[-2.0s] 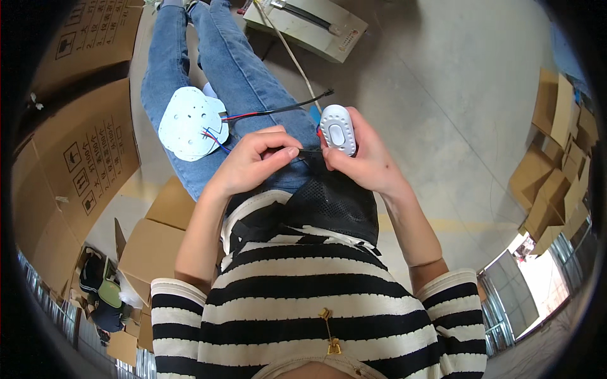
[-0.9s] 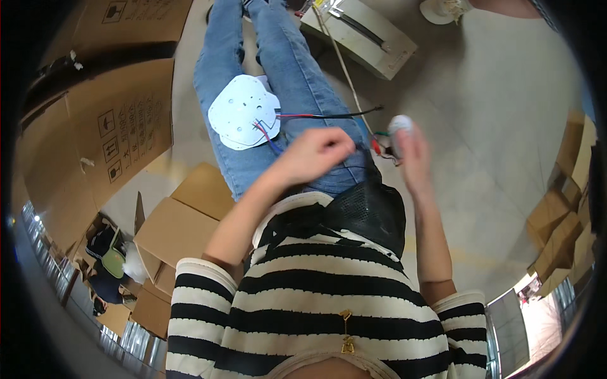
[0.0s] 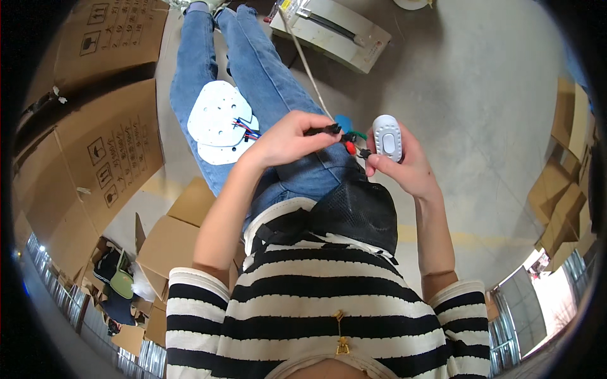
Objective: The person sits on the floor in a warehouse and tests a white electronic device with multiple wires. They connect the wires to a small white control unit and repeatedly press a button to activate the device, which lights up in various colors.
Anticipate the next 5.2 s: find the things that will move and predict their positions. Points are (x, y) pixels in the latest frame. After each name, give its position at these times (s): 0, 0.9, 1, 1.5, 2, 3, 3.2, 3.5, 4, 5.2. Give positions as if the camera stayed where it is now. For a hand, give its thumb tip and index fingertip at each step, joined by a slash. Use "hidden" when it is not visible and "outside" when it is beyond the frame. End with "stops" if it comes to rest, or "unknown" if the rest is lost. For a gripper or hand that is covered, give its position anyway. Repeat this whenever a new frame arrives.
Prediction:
small white control unit: (387, 138) (380, 140) (381, 143) (372, 151) (368, 147) (364, 150) (363, 145) (362, 157) (353, 166) (371, 170)
small bunch of white wired LED boards: (223, 122) (220, 125) (217, 127) (215, 134) (216, 124) hidden hidden hidden hidden hidden
left hand: (333, 141)/(338, 140) (338, 154)/(347, 146) (327, 140)/(336, 128) (134, 91)/(167, 67) (320, 168)/(335, 147) unknown
right hand: (372, 158)/(370, 134) (366, 163)/(364, 132) (372, 162)/(368, 133) (371, 166)/(363, 145) (363, 150)/(360, 146) (353, 168)/(357, 142) (351, 164)/(355, 135) (353, 173)/(353, 145) (344, 184)/(345, 153) (366, 180)/(364, 164)

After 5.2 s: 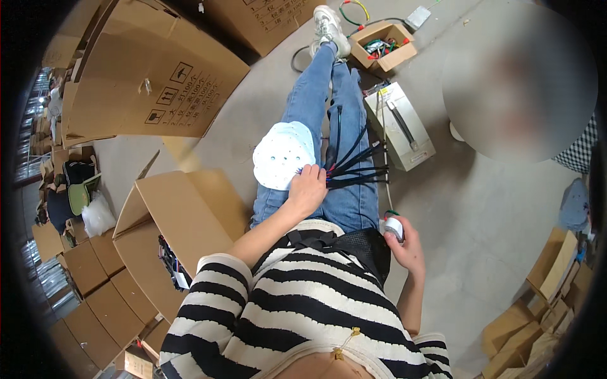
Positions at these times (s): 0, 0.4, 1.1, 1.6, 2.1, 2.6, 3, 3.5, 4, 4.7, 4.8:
small white control unit: (394, 228) (393, 229) (403, 223) (415, 222) (396, 226) (397, 227) (396, 225) (409, 227) (414, 222) (406, 218) (402, 218)
large bunch of white wired LED boards: (285, 155) (286, 151) (293, 147) (292, 144) (286, 152) (287, 153) (284, 155) (295, 151) (314, 139) stops
left hand: (323, 191)/(322, 173) (354, 169)/(338, 142) (379, 230)/(382, 219) (326, 187)/(327, 178) (291, 206)/(293, 201) (325, 212)/(329, 200) (315, 205)/(319, 197) (369, 220)/(374, 210) (375, 217)/(377, 221) (364, 216)/(368, 218) (362, 216)/(366, 219)
right hand: (386, 235)/(389, 222) (384, 238)/(390, 222) (387, 233)/(395, 214) (396, 228)/(409, 211) (386, 235)/(392, 218) (388, 235)/(394, 217) (387, 233)/(394, 215) (398, 235)/(405, 218) (398, 234)/(405, 215) (392, 228)/(399, 208) (389, 228)/(395, 209)

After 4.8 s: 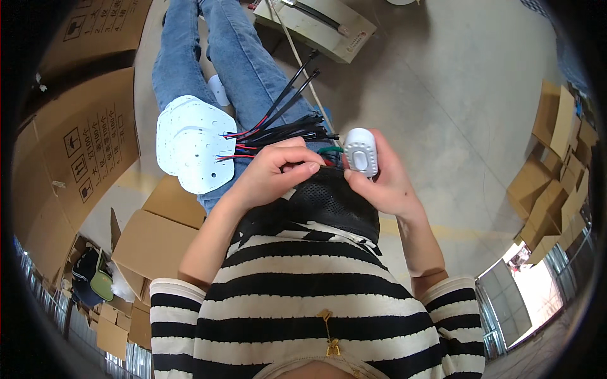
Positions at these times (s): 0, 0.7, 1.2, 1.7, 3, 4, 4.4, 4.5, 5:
small white control unit: (360, 153) (362, 150) (362, 147) (359, 153) (401, 124) (382, 129) (369, 141) (368, 139) (358, 133)
large bunch of white wired LED boards: (196, 143) (184, 148) (183, 143) (172, 137) (191, 107) (184, 112) (178, 116) (176, 117) (165, 117)
left hand: (311, 170)/(317, 168) (327, 168)/(331, 166) (191, 197)/(194, 186) (249, 94)/(250, 87) (315, 141)/(333, 130) (315, 145)/(333, 128) (71, 81)/(107, 46) (69, 81)/(104, 45) (307, 159)/(313, 134)
right hand: (348, 174)/(347, 143) (357, 154)/(353, 144) (359, 152)/(355, 144) (354, 158)/(350, 149) (371, 153)/(377, 108) (362, 152)/(368, 116) (363, 164)/(357, 131) (363, 161)/(356, 132) (354, 133)/(345, 128)

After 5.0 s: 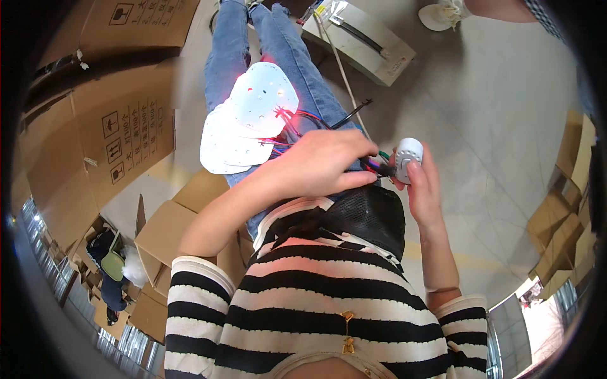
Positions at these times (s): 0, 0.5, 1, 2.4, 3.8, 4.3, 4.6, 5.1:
small white control unit: (408, 159) (441, 156) (423, 159) (391, 115) (382, 136) (394, 131) (415, 142) (415, 155)
large bunch of white wired LED boards: (247, 119) (234, 133) (227, 114) (236, 111) (229, 113) (232, 113) (239, 121) (242, 124)
left hand: (364, 177)/(370, 155) (102, 110)/(132, 89) (340, 108)/(341, 97) (339, 128)/(348, 127) (333, 129)/(337, 112) (316, 134)/(321, 130) (215, 85)/(225, 89) (263, 174)/(278, 156)
right hand: (406, 159)/(397, 153) (446, 151)/(431, 147) (425, 158)/(412, 150) (378, 136)/(377, 112) (379, 135)/(374, 131) (407, 124)/(394, 123) (418, 137)/(405, 132) (414, 149)/(403, 145)

